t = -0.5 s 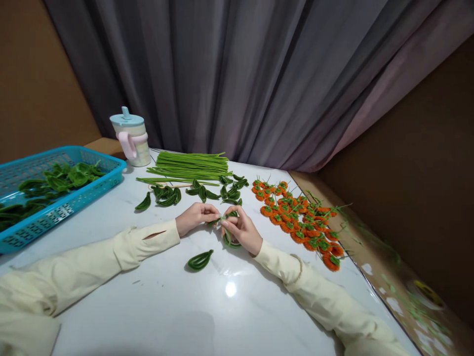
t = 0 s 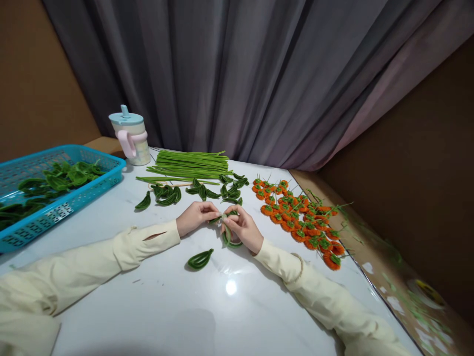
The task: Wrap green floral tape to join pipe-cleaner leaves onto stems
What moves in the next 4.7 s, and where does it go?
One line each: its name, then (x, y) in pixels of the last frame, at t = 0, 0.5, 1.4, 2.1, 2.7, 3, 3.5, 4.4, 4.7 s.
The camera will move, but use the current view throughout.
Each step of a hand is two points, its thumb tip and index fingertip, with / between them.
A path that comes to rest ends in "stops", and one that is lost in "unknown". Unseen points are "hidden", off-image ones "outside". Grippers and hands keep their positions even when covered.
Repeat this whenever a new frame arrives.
green pipe-cleaner leaf: (214, 221) (217, 220) (217, 220) (215, 222) (211, 227) (209, 231) (209, 228) (209, 219) (209, 220)
left hand: (222, 214)/(219, 217) (221, 213)/(220, 216) (221, 213)/(219, 217) (225, 214)/(221, 219) (220, 224)/(218, 227) (219, 228)/(214, 232) (226, 221)/(220, 225) (224, 210)/(220, 214) (223, 214)/(218, 216)
right hand: (224, 217)/(228, 215) (223, 218)/(229, 218) (223, 219)/(228, 219) (225, 218)/(227, 214) (227, 226)/(220, 220) (227, 229)/(219, 223) (229, 228)/(224, 233) (226, 226)/(223, 222) (228, 218)/(228, 216)

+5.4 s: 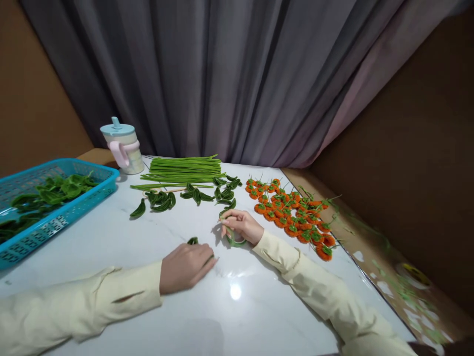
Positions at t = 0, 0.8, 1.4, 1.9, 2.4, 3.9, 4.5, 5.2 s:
green pipe-cleaner leaf: (193, 242) (183, 216) stops
green pipe-cleaner leaf: (207, 243) (221, 226) (220, 225) (219, 226) (220, 226) (217, 227) (214, 222) (218, 224)
left hand: (215, 259)/(208, 263) (219, 229)/(220, 226) (213, 225)/(220, 224) (213, 225)/(221, 225) (215, 227)/(224, 224) unknown
right hand: (224, 220)/(223, 220) (228, 228)/(226, 231) (226, 225)/(226, 231) (226, 225)/(228, 228) (226, 225)/(226, 228) (226, 228)/(227, 229) (227, 226)/(228, 228) (226, 223)/(228, 232)

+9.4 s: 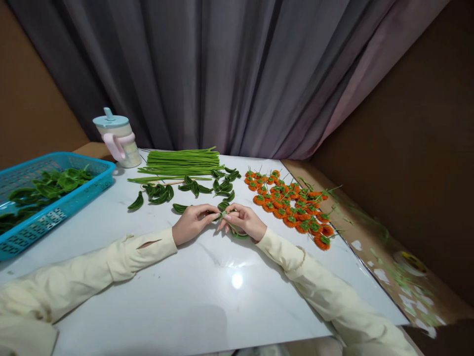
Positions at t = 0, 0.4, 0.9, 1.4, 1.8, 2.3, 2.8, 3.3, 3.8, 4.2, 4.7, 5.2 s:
green pipe-cleaner leaf: (218, 218) (216, 219) (217, 221) (216, 221) (216, 224) (212, 228) (212, 221) (210, 228) stops
left hand: (219, 215)/(220, 216) (220, 215)/(221, 216) (222, 216)/(220, 219) (222, 216)/(221, 218) (223, 220)/(221, 222) (221, 225)/(220, 227) (222, 226)/(224, 219) (218, 220)/(221, 224) (218, 217)/(222, 218) (222, 216)/(222, 218) (224, 220)/(223, 221) (220, 224)/(221, 226)
right hand: (225, 216)/(227, 214) (224, 217)/(226, 214) (223, 219)/(227, 220) (224, 219)/(226, 218) (221, 224)/(229, 225) (228, 227)/(223, 231) (227, 222)/(223, 228) (221, 222)/(223, 223) (224, 218)/(223, 220) (224, 217)/(225, 219) (224, 222)/(226, 223) (226, 225)/(223, 230)

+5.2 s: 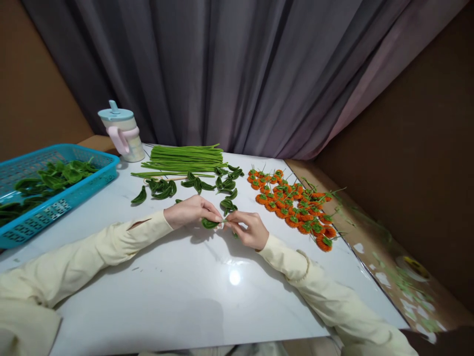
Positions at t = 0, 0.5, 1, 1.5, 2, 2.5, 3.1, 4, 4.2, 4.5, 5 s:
green pipe-cleaner leaf: (210, 223) (207, 227) (215, 207) (216, 214) (211, 227) (221, 214) (206, 229) (202, 230) (202, 233) hidden hidden
left hand: (223, 221)/(223, 223) (219, 229)/(219, 231) (223, 211)/(222, 208) (218, 215)/(222, 222) (222, 225)/(219, 230) (225, 227)/(228, 218) (223, 219)/(222, 224) (225, 226)/(215, 232) (225, 226)/(217, 233) (223, 227)/(215, 236) (218, 231)/(215, 238)
right hand: (228, 222)/(226, 227) (228, 237)/(219, 234) (225, 221)/(226, 228) (225, 223)/(225, 226) (231, 228)/(223, 234) (226, 217)/(227, 225) (225, 222)/(224, 226) (221, 231)/(221, 228) (220, 233)/(220, 232) (221, 235)/(219, 236) (224, 236)/(228, 245)

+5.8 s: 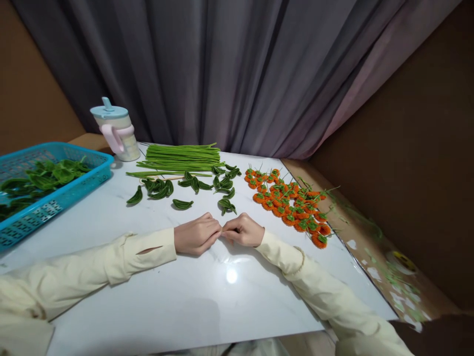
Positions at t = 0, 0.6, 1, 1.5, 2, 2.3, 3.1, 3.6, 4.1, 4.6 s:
left hand: (220, 234)/(217, 240) (216, 215)/(219, 224) (222, 206)/(224, 215) (221, 206)/(225, 214) (218, 210)/(213, 220) (222, 214)/(214, 224) (222, 202)/(219, 212) (223, 215)/(216, 230) (216, 217)/(208, 229) (219, 210)/(211, 220)
right hand: (223, 233)/(224, 242) (227, 227)/(220, 224) (221, 230)/(215, 221) (225, 227)/(224, 227) (221, 227)/(225, 232) (221, 228)/(223, 233) (228, 224)/(230, 230) (227, 229)/(228, 230) (227, 229)/(227, 230) (226, 222)/(225, 226)

